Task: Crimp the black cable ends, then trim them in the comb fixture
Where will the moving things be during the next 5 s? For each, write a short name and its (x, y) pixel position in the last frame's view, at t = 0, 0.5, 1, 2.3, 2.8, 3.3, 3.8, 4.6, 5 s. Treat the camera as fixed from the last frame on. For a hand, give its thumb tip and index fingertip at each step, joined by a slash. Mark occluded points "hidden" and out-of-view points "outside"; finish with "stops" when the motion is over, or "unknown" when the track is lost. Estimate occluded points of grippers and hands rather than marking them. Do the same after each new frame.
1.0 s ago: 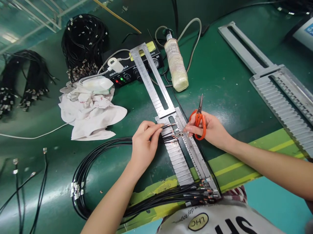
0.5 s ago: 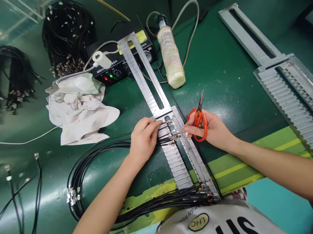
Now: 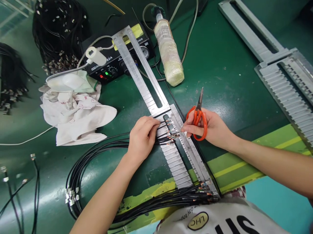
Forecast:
orange-handled scissors: (198, 115) (200, 121) (198, 130) (196, 160) (199, 180) (197, 181) (196, 185) (194, 168) (192, 175)
black cable with metal terminals: (159, 122) (158, 128) (154, 134) (153, 143) stops
black cable with metal terminals: hidden hidden hidden (154, 176) (155, 189) (159, 198) (158, 200) (150, 188) (154, 187)
left hand: (157, 127)/(162, 124) (155, 136)/(159, 129) (146, 144)/(153, 138) (161, 179)/(163, 175) (156, 191)/(163, 193) (159, 198)/(166, 201) (158, 199)/(166, 205) (156, 192)/(160, 188) (168, 187)/(169, 187)
right hand: (184, 132)/(191, 124) (184, 139)/(192, 129) (183, 147)/(190, 133) (183, 186)/(196, 169) (197, 198)/(214, 182) (197, 194)/(211, 182) (195, 197)/(213, 187) (173, 200)/(187, 175) (167, 212)/(184, 179)

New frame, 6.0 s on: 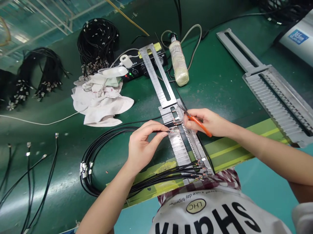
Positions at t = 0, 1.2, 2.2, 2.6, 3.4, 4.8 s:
orange-handled scissors: (193, 120) (203, 95) stops
black cable with metal terminals: (163, 131) hidden (164, 125) (165, 121) (166, 118) (168, 115)
left hand: (167, 133)/(168, 131) (170, 113)/(173, 112) (163, 126)/(165, 124) (162, 121)/(166, 121) (162, 121)/(169, 116) (170, 116)/(176, 112)
right hand: (184, 131)/(191, 128) (196, 95)/(198, 104) (196, 98)/(199, 105) stops

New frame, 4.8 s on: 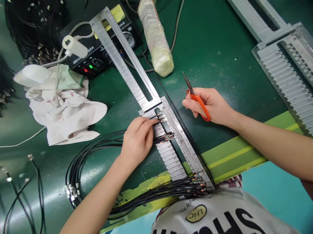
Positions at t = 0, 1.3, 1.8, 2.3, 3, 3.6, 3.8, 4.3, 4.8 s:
orange-handled scissors: (194, 98) (191, 113) (175, 149) (172, 139) (179, 126) (193, 106) (192, 105) (192, 103) (194, 110)
black cable with metal terminals: hidden (149, 135) (150, 156) (145, 152) (151, 145) (150, 129) (150, 128) (151, 127) (152, 127)
left hand: (152, 129)/(160, 122) (135, 145)/(137, 142) (157, 164)/(156, 161) (153, 154)/(152, 156) (155, 151)/(153, 143) (146, 134)/(150, 130) (146, 133)/(151, 129) (142, 138)/(150, 130) (145, 151)/(149, 147)
right hand: (181, 107)/(191, 110) (176, 133)/(182, 122) (153, 174)/(168, 158) (151, 165)/(167, 148) (159, 151)/(172, 135) (175, 122)/(184, 114) (174, 119)/(183, 113) (175, 119)/(184, 112) (176, 126)/(185, 117)

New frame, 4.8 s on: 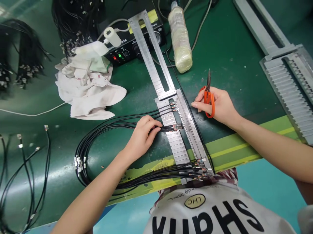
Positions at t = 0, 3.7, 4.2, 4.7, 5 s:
orange-handled scissors: (208, 95) hidden (204, 103) stops
black cable with metal terminals: (162, 127) (165, 116) stops
black cable with metal terminals: hidden hidden (163, 127) (165, 118) (167, 116)
left hand: (159, 128)/(162, 127) (161, 123)/(164, 117) (160, 129)/(162, 128) (159, 121)/(164, 119) (160, 123)/(168, 117)

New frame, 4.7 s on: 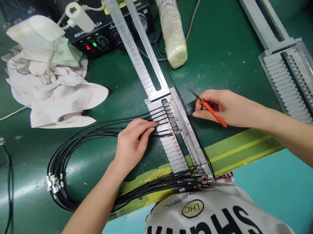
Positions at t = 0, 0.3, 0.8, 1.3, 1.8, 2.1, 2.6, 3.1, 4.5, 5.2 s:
orange-handled scissors: (205, 105) (205, 106) (204, 106) (200, 112) (188, 122) (186, 124) (181, 124) (188, 120) (203, 113) (198, 121)
left hand: (152, 130)/(158, 126) (153, 131)/(162, 123) (153, 132)/(164, 122) (155, 133)/(163, 124) (150, 137)/(159, 126) (150, 138)/(159, 126) (150, 138)/(158, 127) (152, 139)/(156, 132) (155, 135)/(166, 126) (154, 140)/(163, 129)
right hand: (194, 118)/(202, 114) (195, 117)/(202, 114) (194, 116)/(205, 114) (194, 124)/(208, 118) (187, 125)/(203, 124) (183, 129)/(195, 128) (175, 126)/(190, 125) (185, 122)/(200, 123) (197, 118)/(214, 119) (196, 125)/(210, 124)

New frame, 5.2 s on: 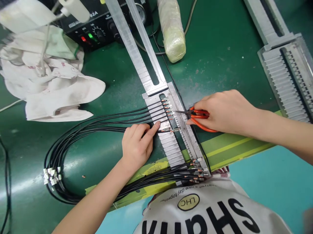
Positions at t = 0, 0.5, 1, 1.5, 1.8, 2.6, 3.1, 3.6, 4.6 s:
orange-handled scissors: (194, 115) (196, 111) (206, 107) (205, 107) (200, 115) (184, 121) (183, 122) (182, 124) (203, 105)
left hand: (150, 134)/(159, 123) (171, 119)/(171, 120) (174, 116)/(174, 121) (168, 124)/(176, 116) (164, 126)/(172, 116) (156, 136)/(158, 129) (155, 136)/(159, 129) (156, 137)/(160, 130) (152, 143)/(156, 140)
right hand: (193, 118)/(207, 118) (191, 117)/(206, 116) (199, 111)/(214, 114) (198, 112)/(212, 115) (197, 119)/(208, 119) (181, 123)/(195, 123) unknown

